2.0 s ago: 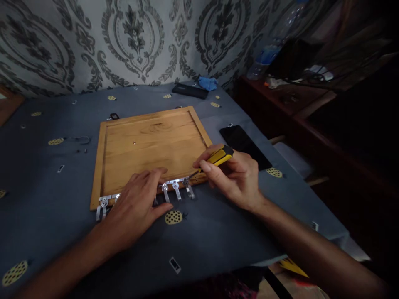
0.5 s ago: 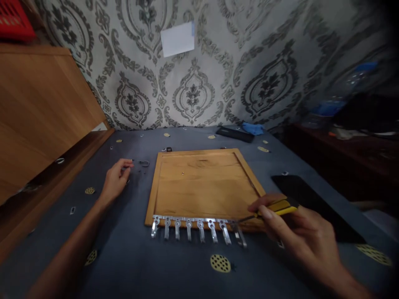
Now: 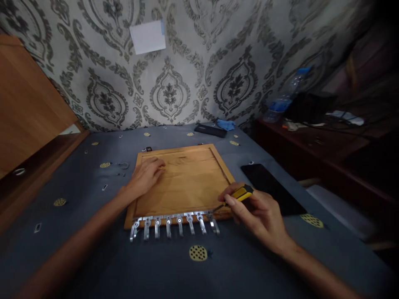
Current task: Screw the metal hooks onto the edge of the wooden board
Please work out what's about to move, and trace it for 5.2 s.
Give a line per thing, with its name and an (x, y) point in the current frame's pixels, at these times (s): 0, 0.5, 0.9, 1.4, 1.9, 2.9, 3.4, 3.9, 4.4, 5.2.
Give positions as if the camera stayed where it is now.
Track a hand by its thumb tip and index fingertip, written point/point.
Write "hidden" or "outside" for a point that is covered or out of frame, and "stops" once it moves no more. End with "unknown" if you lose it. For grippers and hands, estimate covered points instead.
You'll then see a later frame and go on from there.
left hand: (161, 170)/(165, 170) (156, 171)/(158, 173) (156, 174)/(157, 178) (165, 180)/(168, 181) (162, 182)/(164, 187) unknown
right hand: (224, 196)/(223, 203) (225, 198)/(224, 204) (223, 198)/(224, 204) (224, 198)/(225, 203) (223, 198)/(224, 203) (224, 201)/(227, 204) (224, 200)/(229, 204) stops

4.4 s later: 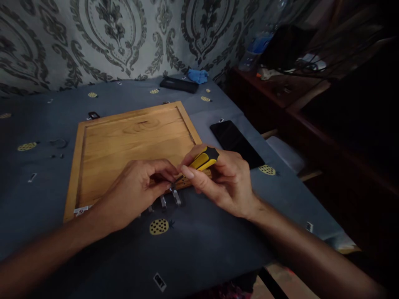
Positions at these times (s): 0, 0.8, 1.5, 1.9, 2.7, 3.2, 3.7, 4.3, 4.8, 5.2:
left hand: (177, 183)/(181, 182) (176, 184)/(175, 167) (179, 182)/(178, 173) (177, 183)/(181, 178) (175, 179)/(177, 173) (177, 205)/(174, 178) (175, 203)/(171, 173) stops
right hand: (176, 172)/(185, 175) (179, 168)/(186, 172) (179, 170)/(191, 176) (180, 168)/(192, 176) (180, 168)/(189, 173) (179, 168)/(186, 173) (182, 166)/(185, 172) (182, 168)/(188, 181) (187, 165)/(189, 175) (185, 166)/(189, 179)

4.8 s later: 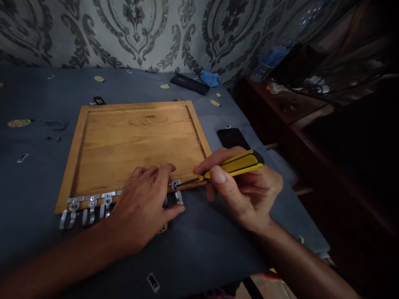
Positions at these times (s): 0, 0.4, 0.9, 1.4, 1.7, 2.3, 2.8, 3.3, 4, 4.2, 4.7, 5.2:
yellow and black screwdriver: (232, 165) (226, 166) (222, 169) (231, 163) (219, 161) (228, 168) (226, 168) (203, 166) (203, 167) (200, 177) (198, 179) (207, 172)
left hand: (177, 203)/(176, 174) (177, 203)/(175, 174) (176, 203)/(174, 176) (175, 203)/(173, 174) (176, 203)/(174, 177) (176, 202)/(173, 176) (177, 202)/(172, 177) (177, 201)/(175, 181) (177, 200)/(175, 179) (177, 201)/(176, 177) (177, 200)/(174, 182) (177, 202)/(173, 179)
right hand: (209, 168)/(205, 178) (203, 169)/(203, 182) (195, 176)/(197, 179) (209, 164)/(207, 175) (200, 163)/(199, 170) (204, 167)/(203, 175) (205, 169)/(205, 179) (182, 183)/(185, 181) (187, 183)/(186, 169) (174, 197)/(192, 181) (172, 203)/(196, 183) (193, 183)/(184, 172)

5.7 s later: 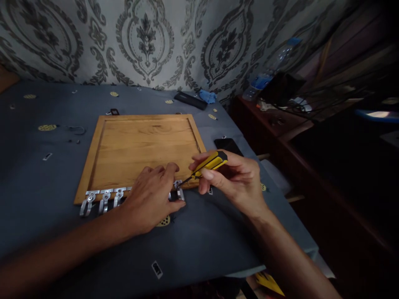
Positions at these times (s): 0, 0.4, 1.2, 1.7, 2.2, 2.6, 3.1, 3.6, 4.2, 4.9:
yellow and black screwdriver: (209, 164) (231, 159) (216, 162) (209, 165) (212, 165) (217, 166) (197, 168) (195, 162) (201, 165) (210, 161)
right hand: (196, 170)/(195, 162) (213, 161)/(216, 165) (200, 162)/(205, 167) (190, 169)/(201, 170) (194, 168)/(207, 172) (202, 166)/(209, 172) (188, 180)/(189, 170) (184, 172)/(185, 164) (184, 175)/(189, 171) (193, 164)/(205, 168)

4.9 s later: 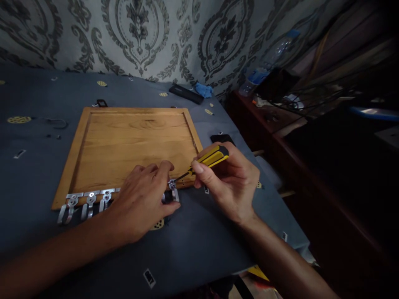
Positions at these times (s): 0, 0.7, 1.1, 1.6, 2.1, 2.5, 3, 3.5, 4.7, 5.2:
left hand: (173, 199)/(171, 176) (158, 172)/(169, 156) (151, 184)/(174, 165) (49, 112)/(63, 112) (53, 120)/(48, 111) (54, 120)/(50, 113) outside (34, 146)/(38, 146) (62, 138)/(64, 134) (55, 123)/(53, 116)
right hand: (190, 162)/(202, 167) (185, 167)/(196, 173) (185, 165)/(194, 171) (189, 161)/(194, 167) (189, 161)/(194, 167) (192, 161)/(193, 169) (184, 165)/(193, 167) (190, 162)/(193, 164) stops

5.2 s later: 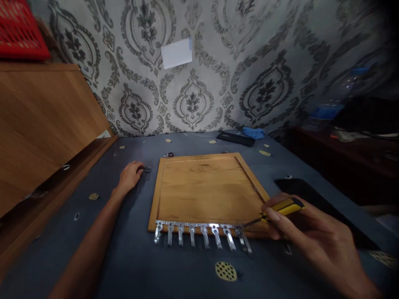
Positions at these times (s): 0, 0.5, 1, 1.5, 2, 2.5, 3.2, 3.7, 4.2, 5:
yellow and black screwdriver: (281, 209) (282, 209) (285, 213) (283, 212) (281, 210) (282, 213) (268, 208) (262, 206) stops
left hand: (146, 169)/(145, 165) (150, 169)/(148, 165) (200, 201)/(199, 188) (243, 255)/(240, 215) (243, 252)/(238, 216) (241, 251)/(236, 220) (242, 251)/(239, 222) (244, 251)/(240, 226) stops
right hand: (263, 208)/(266, 214) (262, 206)/(266, 212) (263, 213)/(274, 221) (262, 215)/(272, 220) (259, 213)/(272, 220) (263, 212)/(271, 223) (247, 215)/(258, 217) (254, 215)/(254, 218) (254, 213)/(255, 218) (248, 214)/(254, 217)

